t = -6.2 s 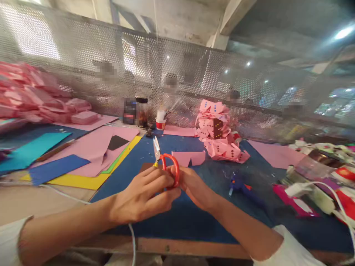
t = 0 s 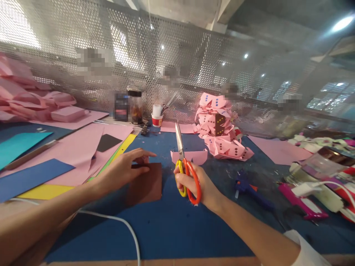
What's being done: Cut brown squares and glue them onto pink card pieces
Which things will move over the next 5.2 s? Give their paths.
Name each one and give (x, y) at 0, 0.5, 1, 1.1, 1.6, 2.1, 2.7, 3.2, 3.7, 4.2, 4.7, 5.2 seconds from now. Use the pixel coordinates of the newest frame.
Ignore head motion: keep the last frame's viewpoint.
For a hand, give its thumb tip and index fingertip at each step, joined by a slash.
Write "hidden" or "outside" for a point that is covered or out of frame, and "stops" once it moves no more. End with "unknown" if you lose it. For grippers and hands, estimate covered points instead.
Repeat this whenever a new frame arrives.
scissors with orange and yellow handles: (184, 164) (183, 161) (184, 161) (187, 159) (189, 158) (187, 159) (182, 169) (179, 174) stops
brown card square: (145, 183) (152, 173) (153, 174) (156, 170) (157, 164) (155, 165) (140, 148) (135, 143) stops
left hand: (151, 166)/(155, 157) (148, 158)/(148, 155) (148, 158)/(150, 155) (148, 157)/(150, 155) (157, 174)/(162, 168) (159, 175)/(163, 173) (146, 158)/(145, 162) (143, 153)/(140, 160) stops
right hand: (176, 174)/(177, 173) (175, 172)/(179, 170) (173, 173)/(177, 170) (175, 170)/(180, 168) (177, 167)/(181, 165) (177, 171)/(179, 167) (177, 181)/(175, 177) (173, 186)/(174, 185) stops

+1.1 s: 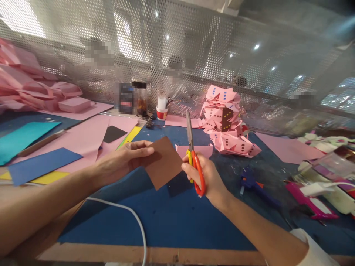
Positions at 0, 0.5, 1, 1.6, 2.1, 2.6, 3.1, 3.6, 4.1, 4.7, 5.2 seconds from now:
scissors with orange and yellow handles: (192, 154) (195, 153) (193, 154) (188, 163) (185, 168) stops
brown card square: (161, 163) (163, 157) (161, 158) (146, 140) (140, 135) stops
left hand: (153, 150)/(155, 147) (162, 167)/(167, 161) (164, 168)/(168, 166) (152, 150)/(150, 155) (148, 146)/(146, 153) stops
right hand: (181, 164)/(185, 162) (183, 161)/(187, 159) (182, 165)/(184, 161) (182, 175)/(180, 171) (178, 180)/(179, 179) (179, 181)/(179, 181) stops

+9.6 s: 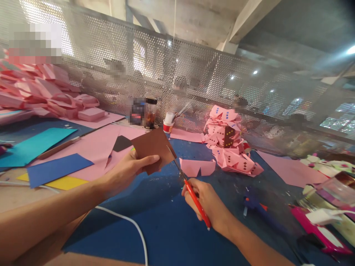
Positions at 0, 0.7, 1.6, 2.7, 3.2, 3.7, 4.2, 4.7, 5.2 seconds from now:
right hand: (188, 193)/(185, 198) (185, 197)/(184, 197) (181, 195)/(183, 201) (186, 200)/(183, 199) (185, 199)/(183, 199) (181, 196)/(183, 200) (184, 199)/(182, 199) (183, 199)/(182, 199) (181, 196)/(182, 201)

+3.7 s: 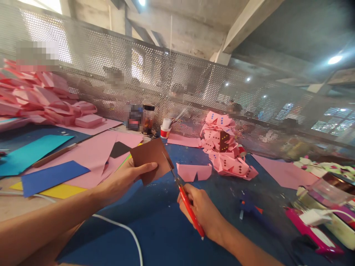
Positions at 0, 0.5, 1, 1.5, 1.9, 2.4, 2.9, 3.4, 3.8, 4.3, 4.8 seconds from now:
left hand: (157, 165)/(155, 169) (157, 165)/(158, 165) (158, 166)/(158, 169) (158, 167)/(156, 173) (157, 166)/(157, 172) (158, 168)/(155, 178) (158, 168)/(153, 180) (158, 168)/(156, 179) (158, 169)/(158, 179) (159, 170)/(161, 173) (160, 170)/(160, 174)

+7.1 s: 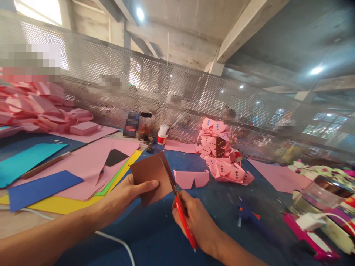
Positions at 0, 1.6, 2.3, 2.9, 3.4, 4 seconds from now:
brown card square: (152, 180) hidden (155, 184) stops

